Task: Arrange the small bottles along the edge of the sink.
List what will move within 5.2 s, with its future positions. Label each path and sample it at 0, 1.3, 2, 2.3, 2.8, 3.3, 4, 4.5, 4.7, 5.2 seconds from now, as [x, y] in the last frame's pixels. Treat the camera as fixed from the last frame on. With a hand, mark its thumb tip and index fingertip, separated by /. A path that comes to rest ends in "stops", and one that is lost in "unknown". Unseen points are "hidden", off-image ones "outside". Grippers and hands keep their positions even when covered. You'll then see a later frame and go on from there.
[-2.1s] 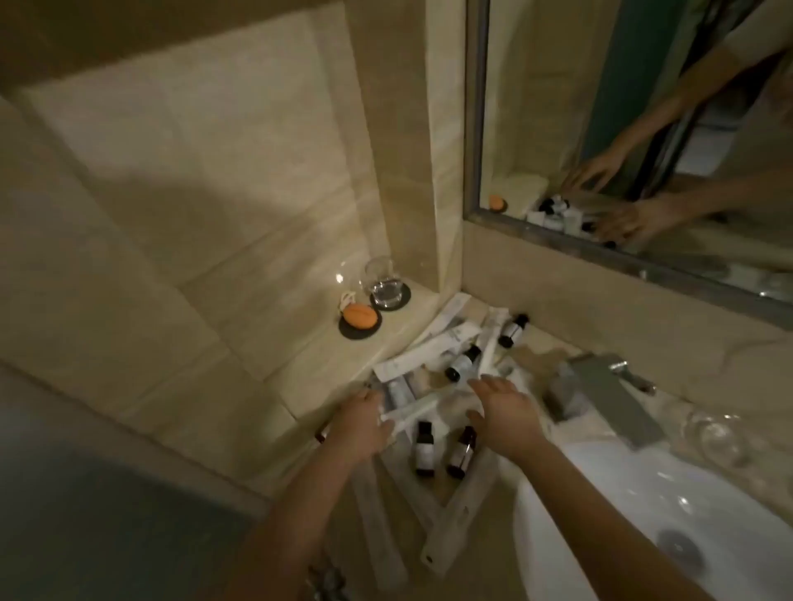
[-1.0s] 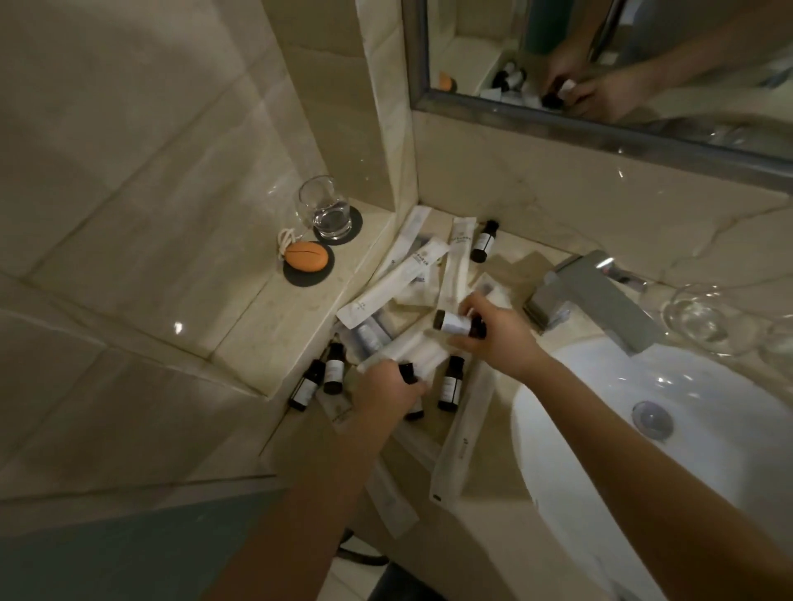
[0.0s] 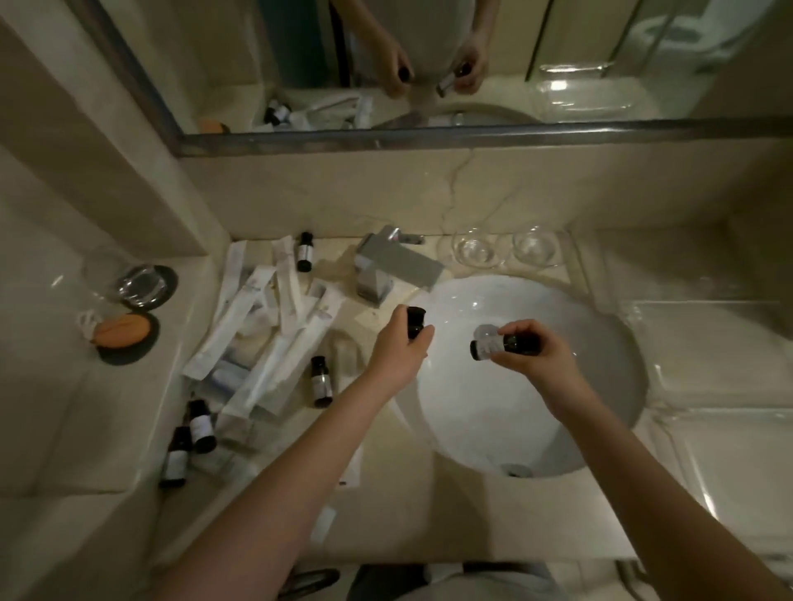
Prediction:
small dark bottle with white label: [415, 325] [618, 202] stops
small dark bottle with white label: [503, 346] [647, 206] [628, 205] [624, 204] [637, 198] stops
small dark bottle with white label: [201, 425] [201, 425] [201, 425] [201, 425] [201, 425] [201, 425] [201, 425] [201, 412] [208, 419] [207, 407]
left hand: [429, 324]/[420, 321] [618, 206]/[610, 194] [607, 221]/[595, 220] [607, 220]/[592, 219] [605, 221]/[594, 221] [610, 225]/[589, 218] [437, 356]/[420, 341] [225, 424]/[211, 428] [194, 415]/[185, 431] [210, 413]/[189, 420]
right hand: [489, 358]/[501, 338] [640, 217]/[644, 193] [627, 219]/[627, 204] [627, 221]/[627, 206] [637, 200]/[637, 190] [652, 207]/[657, 190] [482, 339]/[473, 325] [312, 381]/[323, 367] [309, 380]/[325, 371] [308, 367]/[321, 363]

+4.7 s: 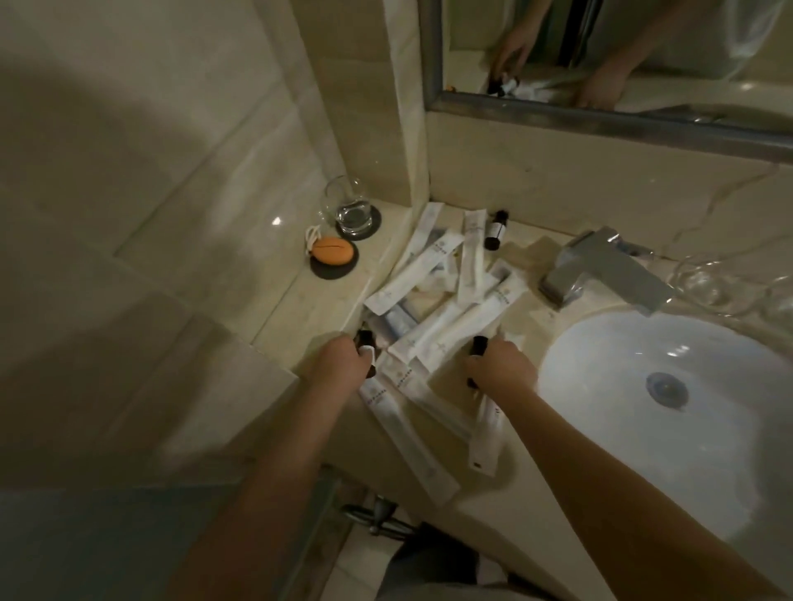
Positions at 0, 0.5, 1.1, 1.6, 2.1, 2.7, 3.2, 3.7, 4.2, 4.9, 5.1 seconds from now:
small dark bottle with white label: [477, 361] [489, 353] [695, 362] outside outside outside outside stops
small dark bottle with white label: [367, 352] [370, 341] [611, 347] outside outside outside outside outside outside outside outside
left hand: [369, 345]/[355, 355] [381, 348]/[362, 347] [598, 356]/[578, 360] outside outside outside outside outside outside outside outside
right hand: [472, 357]/[487, 354] [482, 344]/[490, 345] [692, 331]/[655, 329] outside outside outside outside outside outside outside outside

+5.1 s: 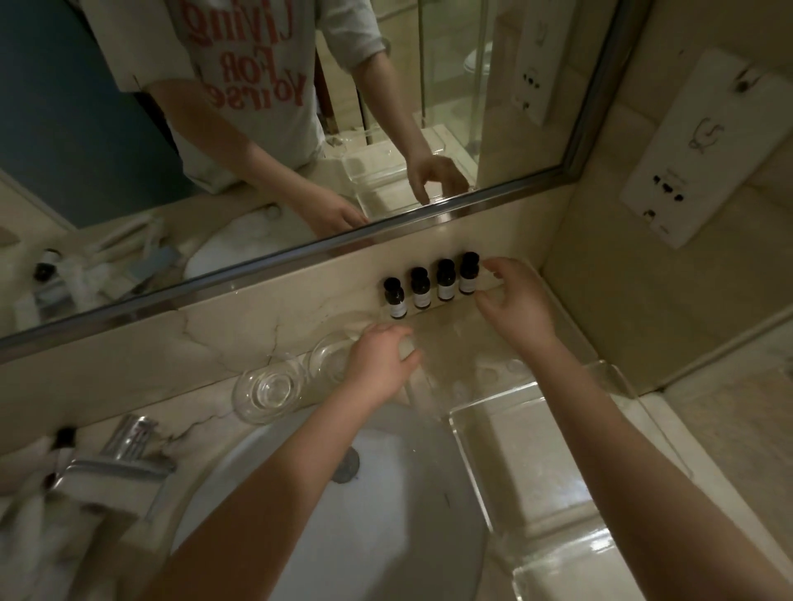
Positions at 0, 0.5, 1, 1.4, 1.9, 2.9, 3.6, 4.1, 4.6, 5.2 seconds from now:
small dark bottle with white label: [59, 456] [59, 456] [59, 456] [59, 456] [52, 455] outside [323, 521] [503, 376] [504, 276] [502, 282]
small dark bottle with white label: outside outside outside hidden hidden outside [188, 584] [420, 382] [435, 319] [434, 327]
left hand: [418, 347]/[407, 325] [249, 518]/[241, 485] outside outside outside outside [204, 534]/[221, 525] [426, 370]/[421, 345] [438, 311]/[431, 291] [438, 318]/[431, 297]
right hand: [478, 294]/[481, 263] [302, 493]/[302, 463] outside outside [14, 469]/[51, 452] outside [307, 531]/[297, 540] [493, 383]/[497, 372] [500, 282]/[502, 269] [504, 278]/[489, 252]

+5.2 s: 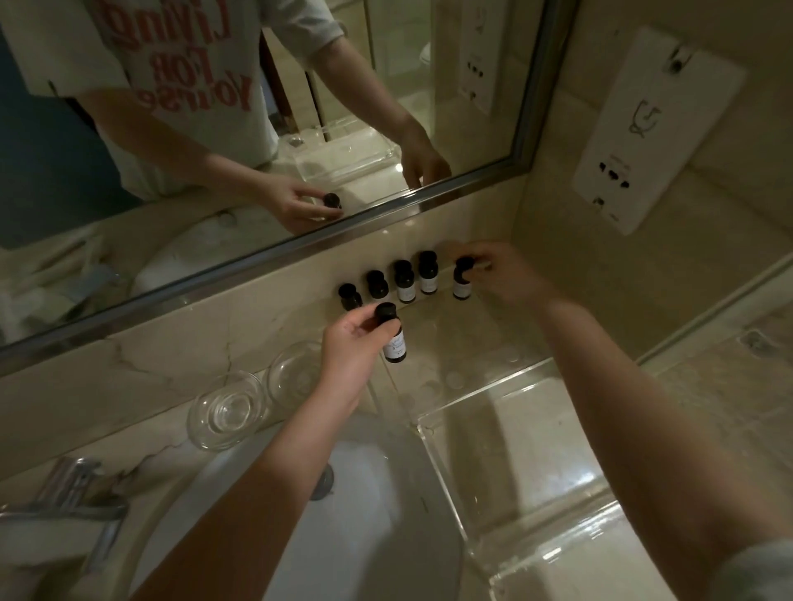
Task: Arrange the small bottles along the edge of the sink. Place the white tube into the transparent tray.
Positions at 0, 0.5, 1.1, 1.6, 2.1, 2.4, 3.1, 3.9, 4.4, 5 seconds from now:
small dark bottle with white label: [462, 279] [466, 277] [454, 262] stops
small dark bottle with white label: [392, 333] [391, 334] [384, 330] [417, 300] [496, 262] [483, 254] stops
left hand: [396, 323]/[388, 301] [395, 324]/[386, 301] [388, 324]/[381, 300] [425, 293]/[412, 269] [411, 292]/[402, 274] [386, 301]/[378, 278] [360, 306]/[354, 286] [329, 329]/[318, 302] outside/[145, 600] outside
right hand: [463, 275]/[446, 249] [465, 269]/[463, 233] [450, 266]/[444, 249] [422, 328]/[423, 289] [484, 277]/[487, 271] [475, 264]/[477, 260] [456, 263]/[448, 242] [442, 292]/[443, 259] outside/[203, 574] outside

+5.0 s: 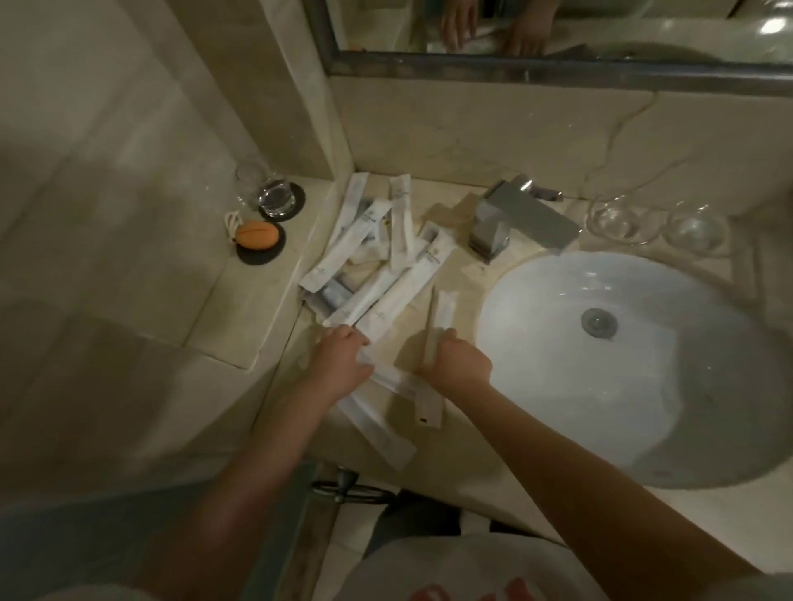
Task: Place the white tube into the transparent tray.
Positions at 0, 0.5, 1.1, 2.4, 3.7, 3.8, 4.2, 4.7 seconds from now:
long white toiletry packet: [435, 357] [457, 346] [592, 308] outside outside outside outside outside
long white toiletry packet: [382, 375] [379, 371] [468, 334] outside outside outside outside outside
left hand: [374, 364]/[368, 339] [384, 372]/[387, 359] [471, 337]/[458, 336] [792, 331]/[784, 323] outside outside outside outside
right hand: [420, 360]/[445, 337] [453, 353]/[455, 336] [575, 360]/[592, 336] outside outside outside outside outside

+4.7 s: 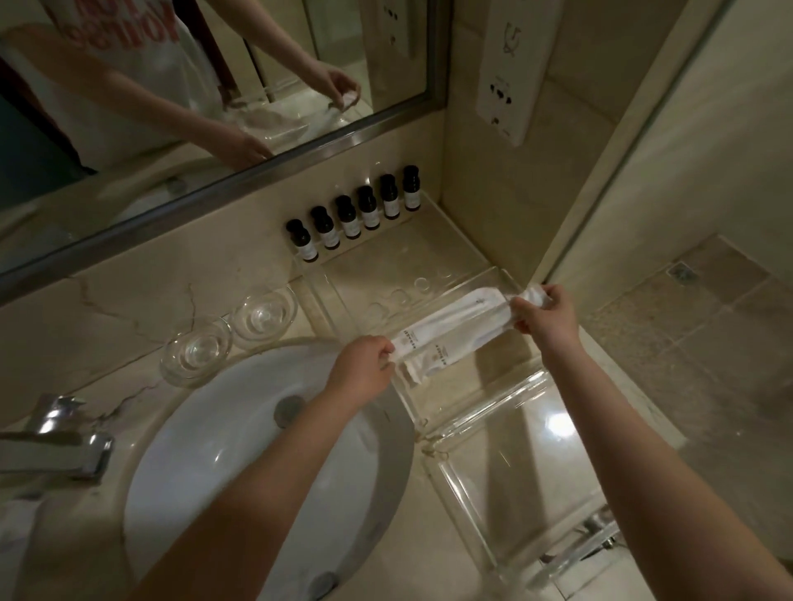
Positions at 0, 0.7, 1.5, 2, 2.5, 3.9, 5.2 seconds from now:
long white toiletry packet: [475, 335] [461, 344] [452, 339] stops
long white toiletry packet: outside outside outside outside outside [49, 596] [489, 364]
long white toiletry packet: outside outside outside outside outside outside [342, 392]
left hand: [389, 364]/[390, 351] [424, 394]/[426, 361] [338, 395]/[333, 372] outside outside outside [346, 402]/[334, 419]
right hand: [512, 298]/[528, 289] [472, 361]/[474, 328] [399, 386]/[394, 358] outside outside [67, 567]/[87, 590] [476, 358]/[474, 352]

